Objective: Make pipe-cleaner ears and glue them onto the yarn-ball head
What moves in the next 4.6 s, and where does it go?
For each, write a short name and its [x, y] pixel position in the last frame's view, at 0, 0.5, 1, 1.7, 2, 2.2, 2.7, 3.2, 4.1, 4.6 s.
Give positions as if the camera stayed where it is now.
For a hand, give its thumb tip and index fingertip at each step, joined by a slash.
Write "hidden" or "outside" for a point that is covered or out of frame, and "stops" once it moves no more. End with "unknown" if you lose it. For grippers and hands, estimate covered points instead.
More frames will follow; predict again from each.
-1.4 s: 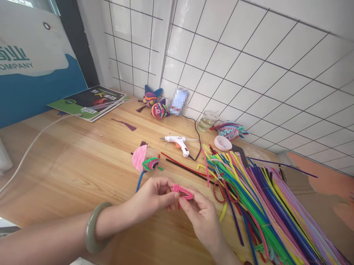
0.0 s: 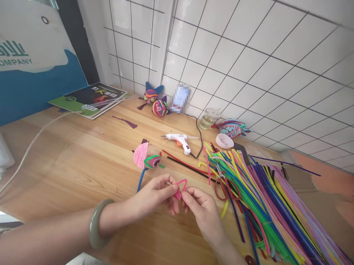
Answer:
pink triangular pipe-cleaner ear: [180, 189] [180, 190] [180, 190] [178, 195] [179, 196] [178, 196] [178, 197] [183, 201] [179, 196] [180, 197]
left hand: [181, 184]/[177, 191] [182, 187]/[178, 196] [180, 187]/[179, 196] [183, 190]/[175, 198] [183, 191]/[175, 199] [184, 193]/[175, 201] [182, 197]/[175, 205] [183, 200]/[181, 210] [182, 189]/[177, 202] [180, 184]/[180, 206]
right hand: [183, 192]/[181, 203] [183, 192]/[178, 200] [183, 191]/[180, 200] [187, 207]/[175, 200] [187, 208]/[177, 204] [187, 209]/[177, 205] [181, 206]/[179, 212] [176, 203]/[182, 194] [186, 193]/[182, 187] [181, 198]/[182, 191]

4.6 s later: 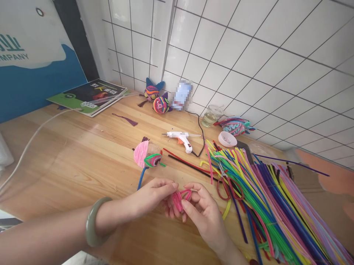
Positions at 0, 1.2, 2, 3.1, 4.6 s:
pink triangular pipe-cleaner ear: [181, 198] [182, 192] stops
left hand: [181, 184]/[182, 207] [184, 196]/[185, 202] [182, 194]/[183, 202] [182, 188]/[183, 197] [181, 187]/[181, 198]
right hand: [183, 198]/[184, 191] [186, 199]/[184, 204] [185, 195]/[183, 199] [183, 193]/[180, 203] [181, 192]/[182, 206]

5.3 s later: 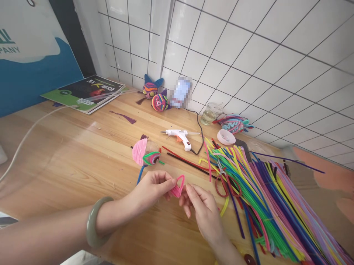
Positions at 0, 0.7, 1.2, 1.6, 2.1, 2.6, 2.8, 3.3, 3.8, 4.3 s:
pink triangular pipe-cleaner ear: [178, 187] [180, 187] [181, 190] [181, 188] [181, 187] [180, 187] [180, 191] [181, 197] [181, 194] [178, 192]
left hand: [181, 181]/[177, 192] [181, 184]/[178, 194] [180, 187]/[178, 197] [180, 185]/[177, 195] [182, 184]/[178, 195] [182, 182]/[180, 195] [185, 191]/[181, 197] [185, 194]/[180, 201] [185, 191]/[179, 198] [184, 188]/[178, 195]
right hand: [186, 186]/[179, 199] [183, 188]/[182, 202] [182, 194]/[184, 209] [181, 193]/[182, 210] [186, 188]/[183, 204] [183, 189]/[184, 204] [186, 187]/[181, 197] [187, 187]/[186, 196] [193, 183]/[191, 193] [211, 177]/[210, 175]

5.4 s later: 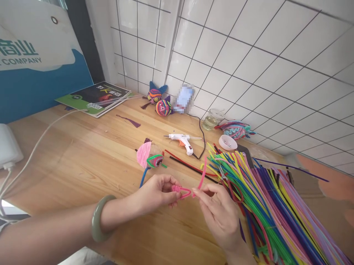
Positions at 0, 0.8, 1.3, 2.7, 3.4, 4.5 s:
pink triangular pipe-cleaner ear: [181, 191] [186, 201] [186, 199] [184, 190] stops
length of pink pipe cleaner: [204, 175] [203, 182] [206, 187] [193, 202] [197, 208] [192, 197]
left hand: [184, 194]/[179, 193] [185, 206]/[184, 203] [186, 204]/[182, 197] [184, 191]/[190, 189] [184, 193]/[191, 189] [183, 189]/[182, 190]
right hand: [204, 198]/[193, 189] [197, 200]/[187, 195] [198, 197]/[191, 195] [191, 198]/[184, 196] [190, 197]/[184, 195] [189, 194]/[187, 195]

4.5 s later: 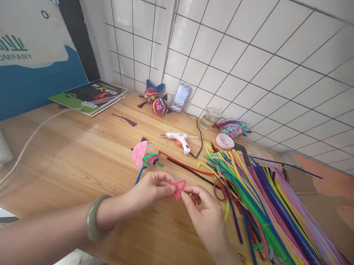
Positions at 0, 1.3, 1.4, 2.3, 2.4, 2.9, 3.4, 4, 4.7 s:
pink triangular pipe-cleaner ear: [178, 189] [177, 191] [177, 192] [176, 214] [176, 216] [176, 215] [178, 196] [176, 190] [176, 192]
length of pink pipe cleaner: [187, 197] [192, 223] [192, 223] [186, 211] [186, 212] [186, 215] [182, 199] [190, 226] [199, 237]
left hand: [179, 189]/[178, 189] [177, 186]/[178, 189] [177, 188]/[178, 191] [175, 208]/[177, 208] [175, 210]/[177, 210] [177, 211]/[179, 212] [180, 190]/[177, 198] [177, 183]/[173, 193] [181, 188]/[177, 196]
right hand: [185, 193]/[183, 194] [182, 196]/[177, 199] [182, 197]/[178, 201] [176, 217]/[174, 207] [176, 217]/[174, 209] [176, 218]/[174, 210] [178, 197]/[176, 202] [178, 199]/[175, 192] [181, 196]/[174, 196]

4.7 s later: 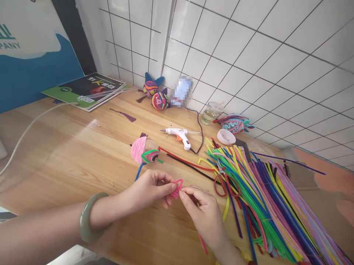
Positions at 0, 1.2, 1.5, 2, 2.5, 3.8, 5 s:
pink triangular pipe-cleaner ear: [176, 188] [175, 192] [176, 194] [176, 197] [177, 204] [177, 197] [174, 194]
length of pink pipe cleaner: [199, 234] [205, 238] [182, 196] [182, 198] [182, 200] [181, 194] [178, 193]
left hand: [181, 185]/[177, 193] [181, 188]/[178, 198] [181, 190]/[178, 199] [180, 193]/[179, 201] [181, 199]/[179, 208] [180, 189]/[182, 200] [182, 191]/[179, 199]
right hand: [182, 192]/[174, 193] [182, 193]/[178, 200] [182, 195]/[178, 200] [183, 200]/[180, 206] [181, 205]/[176, 211] [179, 194]/[179, 201] [179, 193]/[177, 201]

